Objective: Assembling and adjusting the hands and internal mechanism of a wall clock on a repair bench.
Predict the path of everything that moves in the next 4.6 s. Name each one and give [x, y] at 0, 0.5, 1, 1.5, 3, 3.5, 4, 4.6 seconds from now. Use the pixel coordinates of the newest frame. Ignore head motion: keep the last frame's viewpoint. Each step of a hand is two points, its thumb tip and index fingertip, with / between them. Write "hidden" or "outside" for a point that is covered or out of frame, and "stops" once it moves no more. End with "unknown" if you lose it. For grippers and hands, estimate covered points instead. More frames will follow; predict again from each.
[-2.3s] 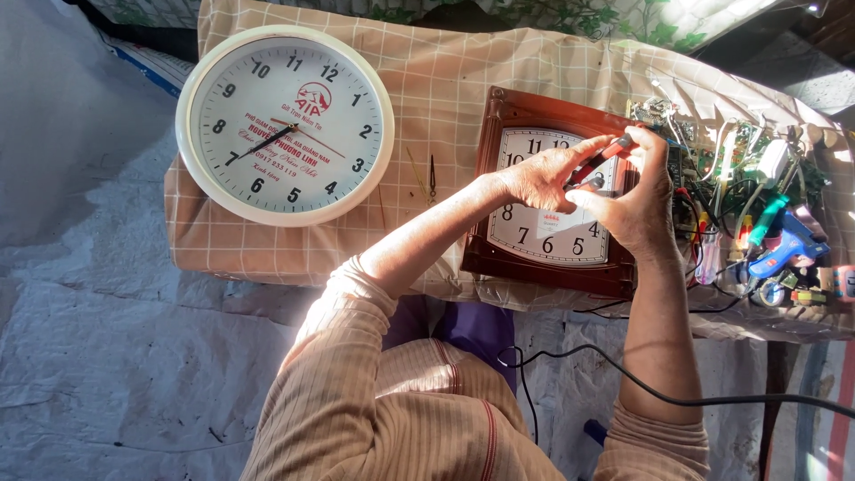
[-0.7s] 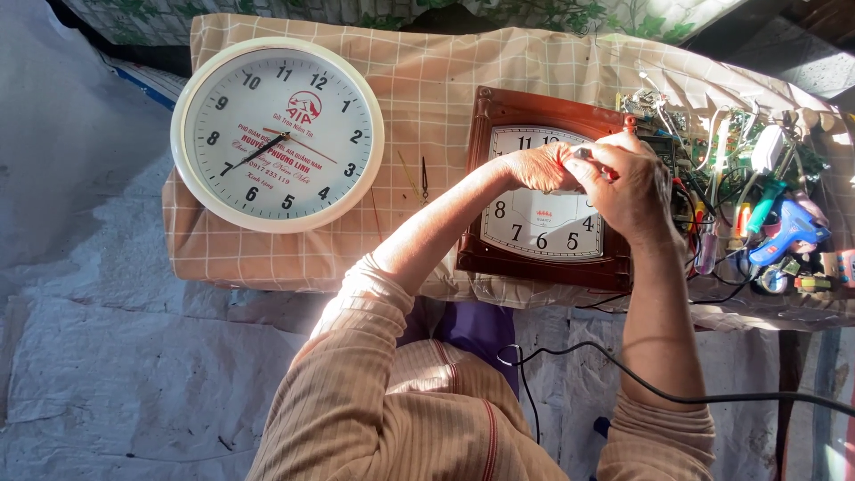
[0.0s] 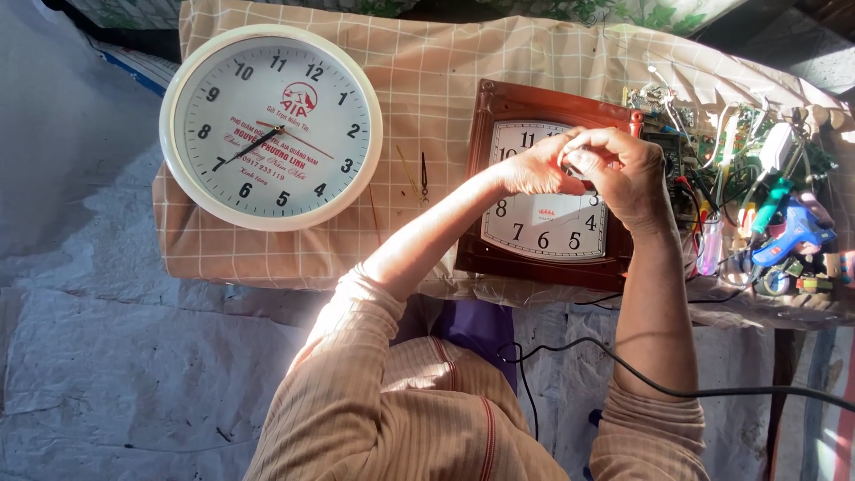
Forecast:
left hand: [582, 194]/[593, 167] [601, 198]/[580, 141] [590, 208]/[584, 157] [585, 208]/[589, 159] [570, 185]/[585, 183] [575, 165]/[576, 146] [580, 171]/[577, 142] [583, 186]/[583, 117]
right hand: [569, 153]/[573, 144] [587, 134]/[589, 131] [597, 144]/[600, 121] [581, 210]/[613, 123] [564, 164]/[589, 150] [609, 167]/[607, 151] [608, 176]/[652, 132] [595, 178]/[632, 135]

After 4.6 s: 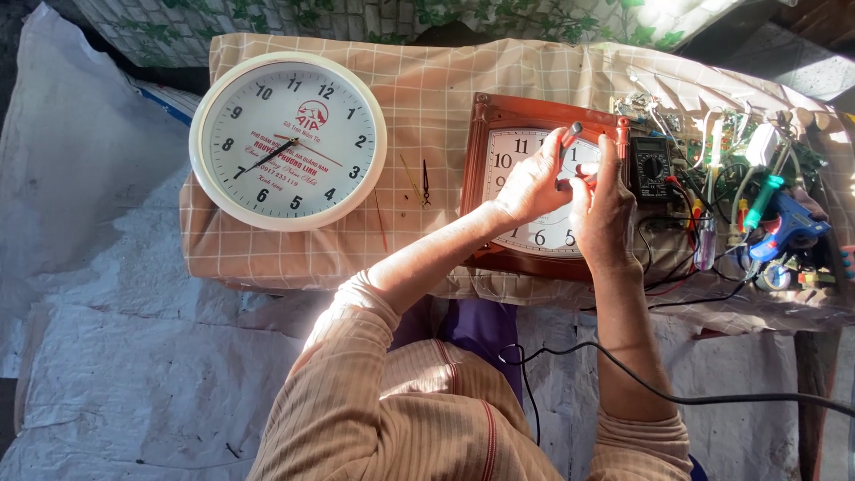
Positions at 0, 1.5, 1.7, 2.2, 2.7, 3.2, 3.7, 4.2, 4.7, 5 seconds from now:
red and black pliers: [570, 166] [567, 160] [566, 160] [572, 152] [584, 144] [584, 147] [567, 160] [571, 157] [574, 165] [571, 167]
left hand: [569, 189]/[564, 125] [560, 199]/[564, 161] [556, 199]/[562, 166] [565, 193]/[580, 130] [560, 181]/[588, 153] [557, 178]/[570, 153] [556, 170]/[553, 164] [562, 153]/[566, 141] [563, 156]/[572, 149] [560, 154]/[574, 144]
right hand: [577, 177]/[606, 135] [551, 189]/[585, 118] [547, 185]/[586, 117] [544, 169]/[595, 117] [546, 149]/[609, 114] [553, 151]/[614, 112] [596, 141]/[599, 132] [603, 148]/[610, 146] [607, 165]/[614, 164] [599, 166]/[609, 166]

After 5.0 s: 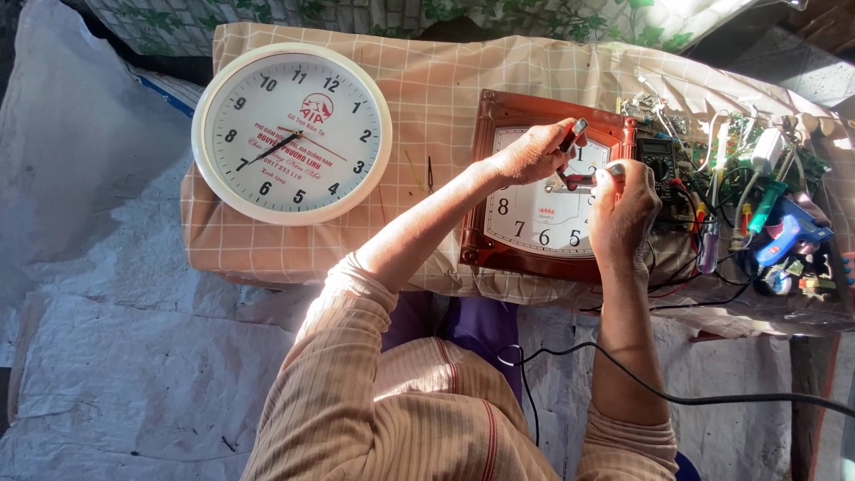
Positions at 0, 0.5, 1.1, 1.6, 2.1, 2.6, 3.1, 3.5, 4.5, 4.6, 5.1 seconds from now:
red and black pliers: [576, 167] [574, 164] [566, 167] [568, 165] [570, 166] [570, 163] [558, 158] [559, 169] [627, 376] [679, 392] outside
left hand: [566, 154]/[580, 144] [572, 162]/[590, 124] [587, 199]/[583, 140] [595, 211]/[596, 135] [584, 208]/[590, 148] [577, 205]/[585, 155] [575, 203]/[595, 149] [577, 209]/[585, 141] [610, 308]/[643, 295] [618, 306]/[660, 306] [463, 216]/[464, 181]
right hand: [604, 168]/[614, 167] [598, 175]/[610, 176] [584, 176]/[600, 176] [588, 180]/[606, 179] [592, 188]/[612, 161] [592, 203]/[604, 122] [583, 198]/[608, 122] [583, 192]/[606, 125] [620, 285]/[604, 280] [651, 296]/[641, 287] [852, 343]/[844, 327]

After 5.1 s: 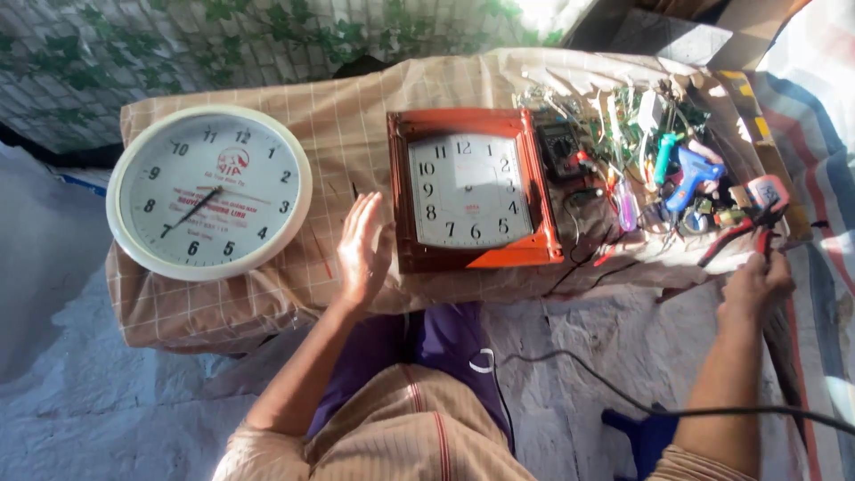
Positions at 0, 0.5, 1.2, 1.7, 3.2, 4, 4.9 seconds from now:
red and black pliers: [751, 232] [751, 189] [708, 197] [687, 206] stops
left hand: [390, 230]/[382, 199] [382, 231]/[371, 206] [399, 243]/[382, 215] [396, 236]/[385, 216] [365, 221]/[364, 219] [324, 219]/[331, 198] [324, 218]/[327, 202]
right hand: [762, 261]/[752, 250] [753, 228]/[754, 222] [747, 208]/[750, 206] unknown

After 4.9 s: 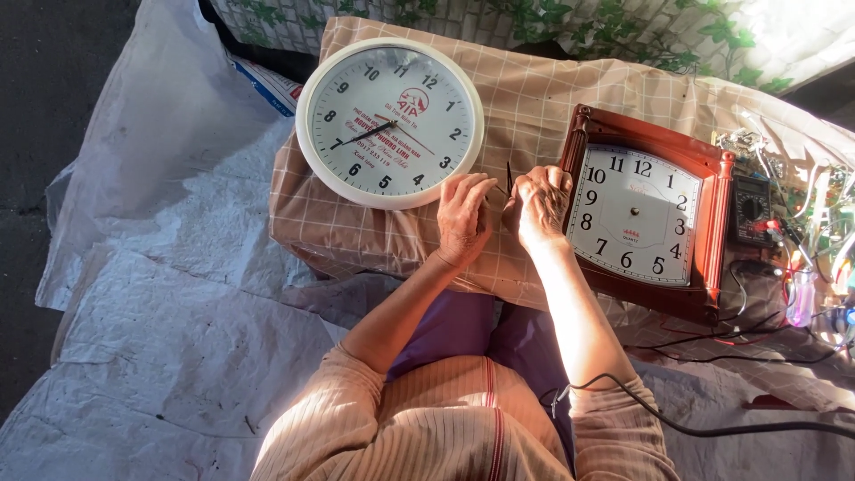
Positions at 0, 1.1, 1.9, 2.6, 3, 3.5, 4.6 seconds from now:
black clock hand: [509, 180] [509, 175] [497, 186] [599, 190] [641, 207] [649, 211] [643, 225]
left hand: [483, 193]/[497, 179] [466, 232]/[470, 227] [486, 215]/[488, 209] [526, 191]/[529, 180] [602, 210]/[603, 210] [618, 202]/[613, 203] [614, 214]/[608, 211]
right hand: [511, 200]/[519, 196] [512, 201]/[510, 194] [509, 198]/[515, 193] [600, 185]/[604, 182] [633, 212]/[637, 213] [648, 212]/[648, 207] [642, 231]/[639, 227]

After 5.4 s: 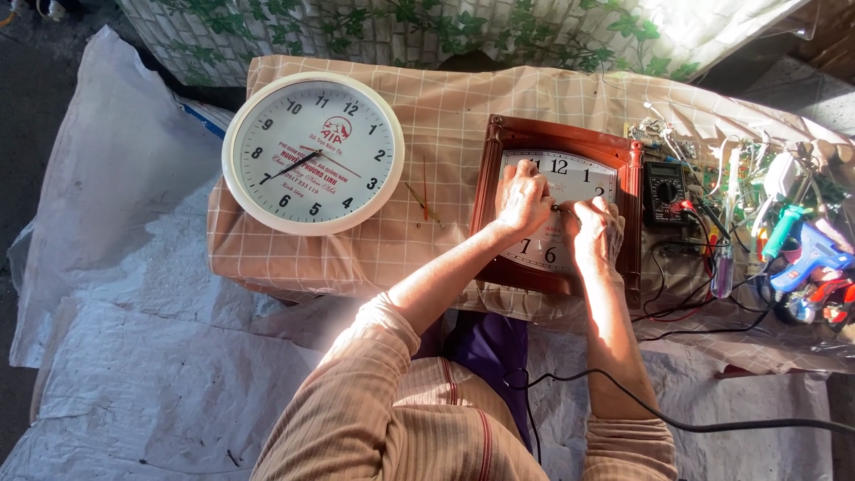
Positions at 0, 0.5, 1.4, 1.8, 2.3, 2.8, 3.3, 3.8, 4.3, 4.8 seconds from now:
black clock hand: [566, 206] [562, 209] [557, 207] [557, 206] [556, 216] [556, 220] [550, 218] [546, 225] [550, 228] [559, 221]
left hand: [551, 203]/[542, 201] [549, 203]/[542, 200] [545, 203]/[542, 203] [542, 202]/[542, 200] [544, 198]/[544, 194] [550, 196]/[545, 187] [560, 198]/[546, 177] [551, 217]/[540, 203] [551, 212]/[540, 201] [555, 205]/[543, 192]

